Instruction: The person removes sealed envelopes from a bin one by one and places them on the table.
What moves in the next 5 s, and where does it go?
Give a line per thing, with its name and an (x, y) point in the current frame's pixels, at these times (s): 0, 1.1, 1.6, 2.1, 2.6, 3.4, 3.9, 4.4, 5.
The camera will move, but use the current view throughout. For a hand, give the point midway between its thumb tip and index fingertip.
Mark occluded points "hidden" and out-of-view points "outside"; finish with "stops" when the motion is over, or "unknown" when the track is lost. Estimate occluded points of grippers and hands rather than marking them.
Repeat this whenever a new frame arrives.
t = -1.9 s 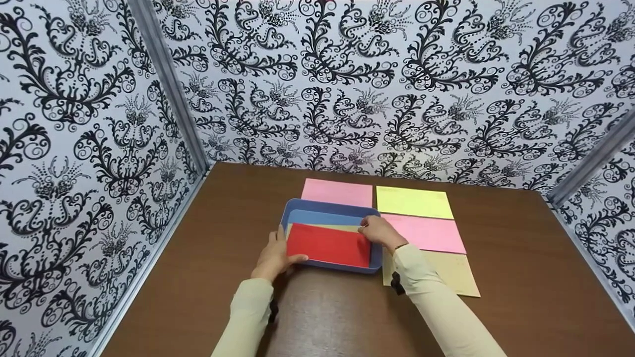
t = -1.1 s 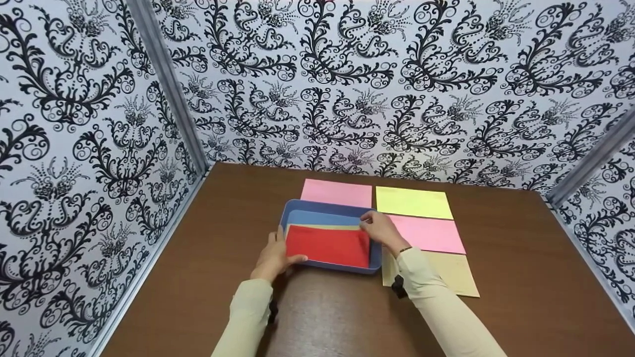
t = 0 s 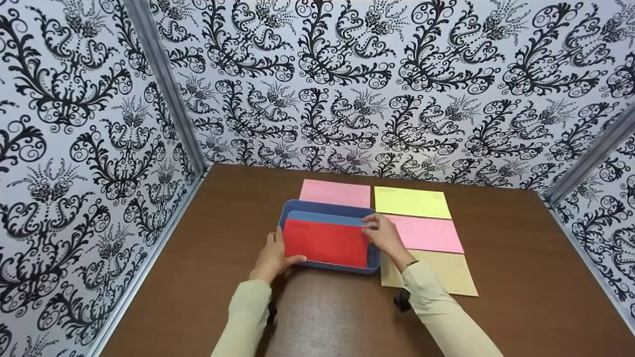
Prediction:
red envelope: (325, 243) (325, 242) (325, 242) (329, 239) (332, 236) (340, 232) (349, 232) (357, 236) (375, 243)
right hand: (365, 229) (366, 248) (368, 247) (372, 243) (376, 240) (386, 233) (395, 233) (403, 235) (422, 244)

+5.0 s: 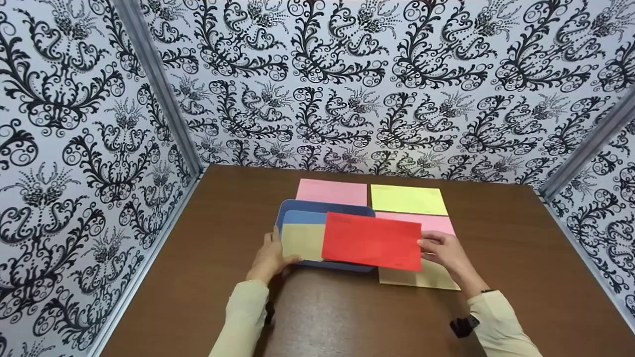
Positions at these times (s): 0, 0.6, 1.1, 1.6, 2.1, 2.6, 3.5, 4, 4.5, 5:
red envelope: (372, 241) (392, 253) (407, 265) (419, 276) (426, 295) (433, 312) (448, 330) stops
right hand: (418, 241) (439, 254) (456, 267) (465, 276) (471, 294) (477, 307) (484, 312) (472, 286) (419, 254) (379, 247)

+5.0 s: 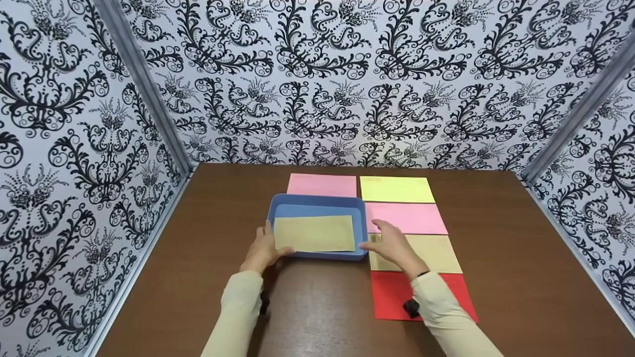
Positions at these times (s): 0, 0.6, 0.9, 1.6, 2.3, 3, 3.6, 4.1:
blue plastic bin: (317, 226) (316, 226) (316, 229) (315, 246) (315, 258) stops
tan envelope: (314, 233) (314, 233) (314, 233) (314, 233) (314, 233) (314, 233) (316, 267) (317, 267)
right hand: (369, 236) (355, 242) (360, 240) (363, 256) (364, 269) (360, 278) stops

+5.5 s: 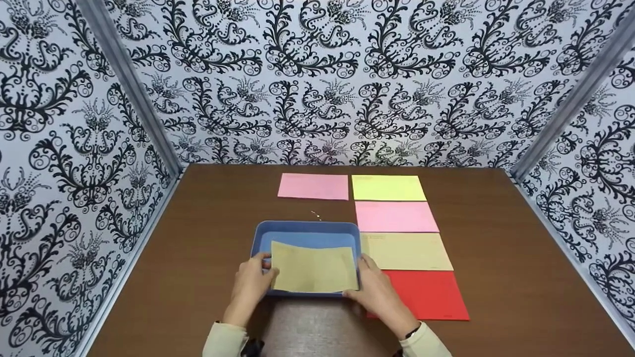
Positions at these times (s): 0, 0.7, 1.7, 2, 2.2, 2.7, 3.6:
tan envelope: (313, 269) (302, 252) (249, 207) (232, 208) (226, 216) (232, 216) (234, 213)
left hand: (277, 264) (265, 258) (211, 225) (197, 225) (192, 231) (201, 231) (223, 240)

